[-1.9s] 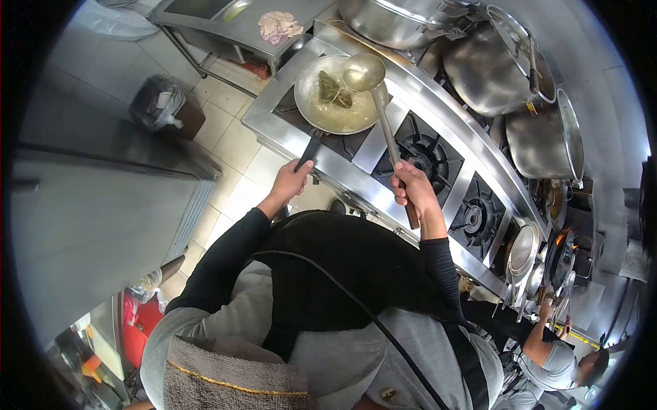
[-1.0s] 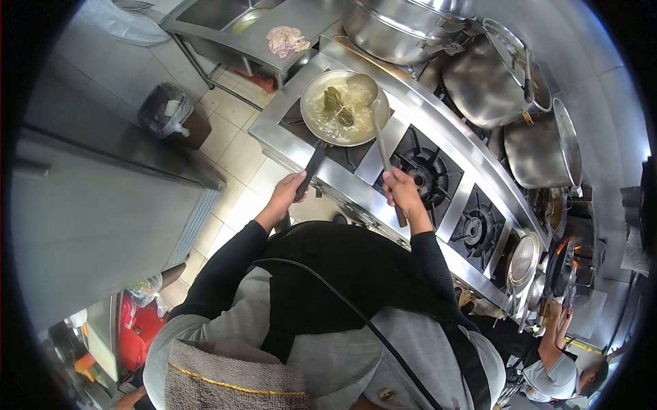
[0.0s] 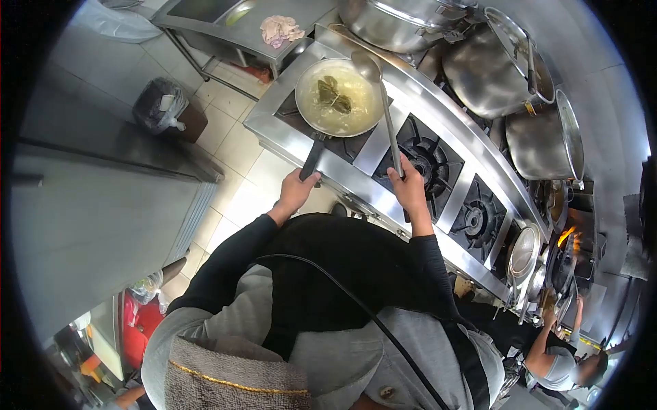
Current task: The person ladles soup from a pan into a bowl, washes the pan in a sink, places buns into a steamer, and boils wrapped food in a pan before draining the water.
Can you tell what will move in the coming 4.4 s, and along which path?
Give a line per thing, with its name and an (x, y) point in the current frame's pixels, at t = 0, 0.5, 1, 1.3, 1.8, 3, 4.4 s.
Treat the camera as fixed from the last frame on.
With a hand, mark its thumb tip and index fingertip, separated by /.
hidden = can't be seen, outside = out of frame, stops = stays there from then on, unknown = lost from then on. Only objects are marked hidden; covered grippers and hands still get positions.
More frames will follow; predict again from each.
metal frying pan with black handle: (339, 98) (341, 98) (341, 98) (341, 98) (341, 99) outside outside
long steel ladle: (390, 126) (384, 134) (391, 124) (385, 135) (388, 120) (306, 20) outside
leaf-wrapped rice dumpling tied with string: (334, 95) (334, 95) (334, 95) (334, 95) (334, 95) outside hidden
left hand: (318, 175)/(309, 182) (285, 175)/(289, 182) (256, 208)/(258, 215) (270, 188)/(275, 195) (318, 167)/(322, 168) (233, 55)/(228, 55) outside/(173, 1)
right hand: (390, 170)/(400, 154) (392, 176)/(391, 174) (395, 179)/(404, 159) (391, 170)/(390, 166) (399, 181)/(406, 162) (293, 88)/(304, 83) outside

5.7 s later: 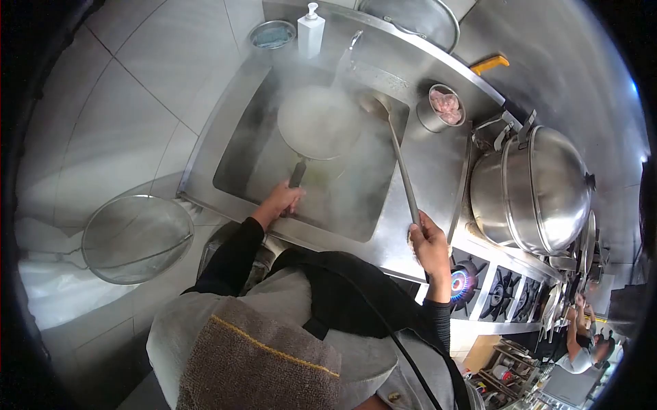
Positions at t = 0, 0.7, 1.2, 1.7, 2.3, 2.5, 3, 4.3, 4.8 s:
metal frying pan with black handle: (317, 122) (338, 132) (311, 107) (324, 119) (328, 123) (330, 125) (317, 119) (270, 52) (274, 54)
long steel ladle: (401, 166) (388, 147) (386, 166) (382, 152) (382, 155) (385, 154) (392, 140) (364, 134) (366, 137)
leaf-wrapped rice dumpling tied with string: hidden hidden (323, 105) (334, 116) (339, 135) (341, 132) (331, 123) (277, 48) (282, 49)
left hand: (302, 192)/(296, 189) (317, 200)/(310, 202) (297, 184)/(292, 182) (315, 193)/(308, 192) (304, 200)/(298, 197) (304, 200)/(298, 198) (300, 197)/(294, 195) (231, 163)/(221, 154) (232, 163)/(222, 155)
right hand: (413, 229)/(418, 213) (399, 186)/(402, 169) (407, 226)/(411, 206) (400, 204)/(402, 187) (403, 181)/(403, 165) (406, 180)/(405, 163) (419, 189)/(421, 171) (401, 199)/(406, 175) (404, 202)/(408, 179)

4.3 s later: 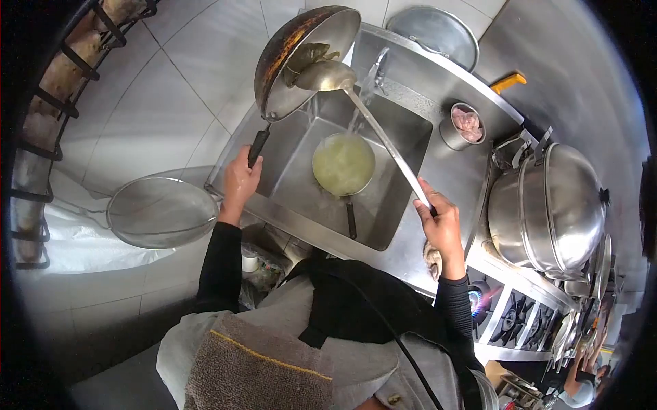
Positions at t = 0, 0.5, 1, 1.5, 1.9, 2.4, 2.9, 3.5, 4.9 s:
metal frying pan with black handle: (304, 61) (307, 64) (298, 106) (318, 137) (328, 148) (380, 166) (473, 263) (500, 338) outside
long steel ladle: (385, 140) (387, 142) (399, 156) (371, 186) (370, 222) (404, 245) (470, 332) (494, 381) outside
leaf-wrapped rice dumpling tied with string: (310, 58) (315, 60) (316, 108) (327, 145) (323, 170) (390, 187) (483, 285) (521, 350) outside
left hand: (261, 158)/(253, 149) (262, 159)/(254, 151) (289, 195)/(283, 193) (304, 222)/(298, 220) (303, 225)/(297, 223) (317, 236)/(313, 230) (400, 309)/(398, 302) (452, 344)/(453, 339) (476, 407)/(477, 405)
right hand: (417, 203)/(422, 181) (419, 206)/(424, 184) (413, 234)/(417, 216) (389, 229)/(391, 216) (402, 245)/(383, 248) (421, 286)/(403, 283) (459, 373)/(457, 365) (473, 406)/(473, 400) outside

